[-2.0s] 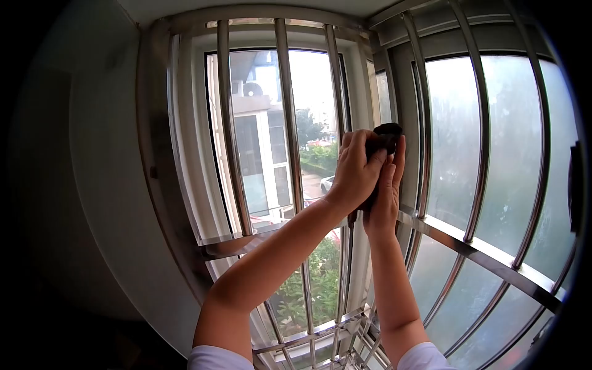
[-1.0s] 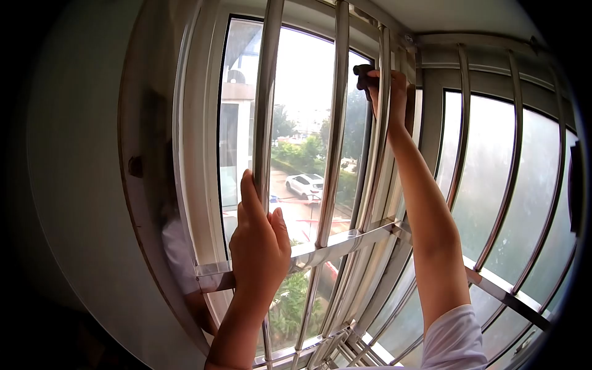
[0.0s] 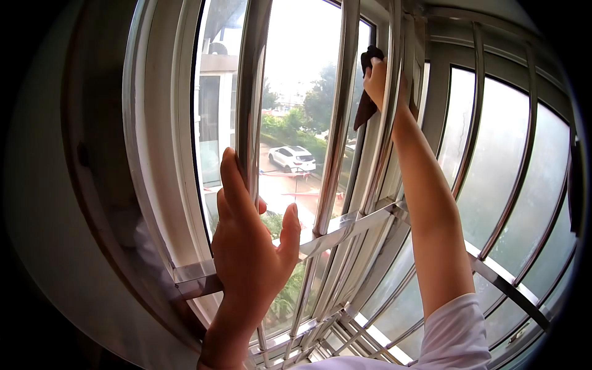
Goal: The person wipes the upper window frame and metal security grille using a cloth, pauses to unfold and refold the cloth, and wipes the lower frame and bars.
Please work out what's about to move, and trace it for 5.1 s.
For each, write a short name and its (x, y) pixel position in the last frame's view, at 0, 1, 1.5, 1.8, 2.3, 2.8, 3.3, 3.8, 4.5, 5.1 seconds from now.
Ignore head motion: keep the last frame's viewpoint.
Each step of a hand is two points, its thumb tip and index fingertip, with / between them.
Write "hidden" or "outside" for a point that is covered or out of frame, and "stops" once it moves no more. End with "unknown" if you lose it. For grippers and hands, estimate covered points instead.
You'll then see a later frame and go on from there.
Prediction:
dark brown cleaning cloth: (367, 88) (347, 178) (370, 262) (354, 245) (355, 182) (332, 263) (331, 241) (296, 270) (282, 182) (320, 246)
left hand: (288, 210)/(224, 155) (282, 209)/(225, 156) (290, 209)/(240, 155) (284, 208)/(238, 154) (291, 207)/(245, 157) (288, 211)/(249, 166) (293, 212)/(243, 160) (290, 211)/(241, 157) stops
right hand: (371, 65)/(374, 63) (349, 182)/(351, 167) (371, 266)/(381, 257) (355, 245)/(362, 234) (342, 201)/(351, 186) (328, 276)/(331, 268) (338, 218)/(338, 211) (290, 278)/(284, 277) (287, 203)/(287, 179) (328, 216)/(334, 204)

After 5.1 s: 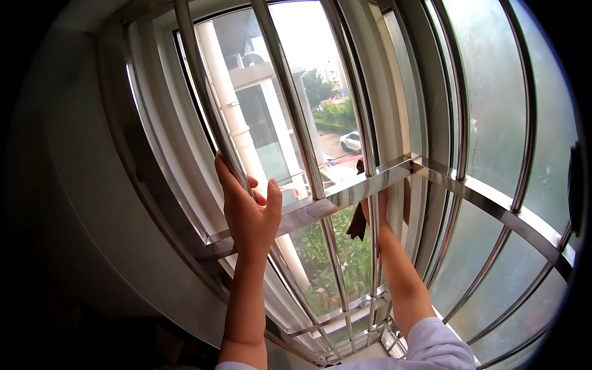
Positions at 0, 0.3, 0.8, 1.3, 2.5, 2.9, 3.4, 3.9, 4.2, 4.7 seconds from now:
dark brown cleaning cloth: (359, 217) (382, 212) (317, 129) (329, 50) (277, 67) (245, 94) (289, 155) (309, 144) (333, 142) (310, 259)
left hand: (271, 183)/(220, 153) (270, 183)/(219, 153) (269, 187)/(219, 154) (271, 188)/(218, 153) (273, 185)/(216, 154) (272, 185)/(217, 154) (268, 187)/(218, 157) (267, 189)/(217, 155) (282, 226)/(266, 197) (296, 266)/(299, 244)
right hand: (361, 187)/(366, 175) (383, 214)/(388, 199) (304, 94)/(301, 80) (331, 45)/(345, 37) (271, 21)/(268, 8) (213, 95)/(198, 85) (297, 190)/(275, 195) (300, 105)/(291, 92) (343, 138)/(341, 120) (312, 220)/(293, 195)

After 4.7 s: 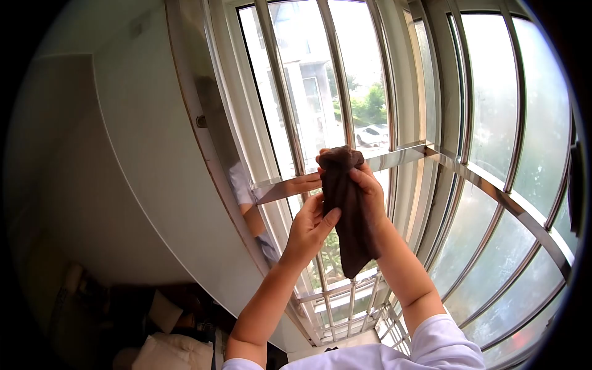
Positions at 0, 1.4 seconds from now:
dark brown cleaning cloth: (346, 203) (232, 212)
left hand: (336, 207)/(336, 193) (243, 217)/(212, 199)
right hand: (352, 169)/(337, 151) (345, 194)/(342, 182)

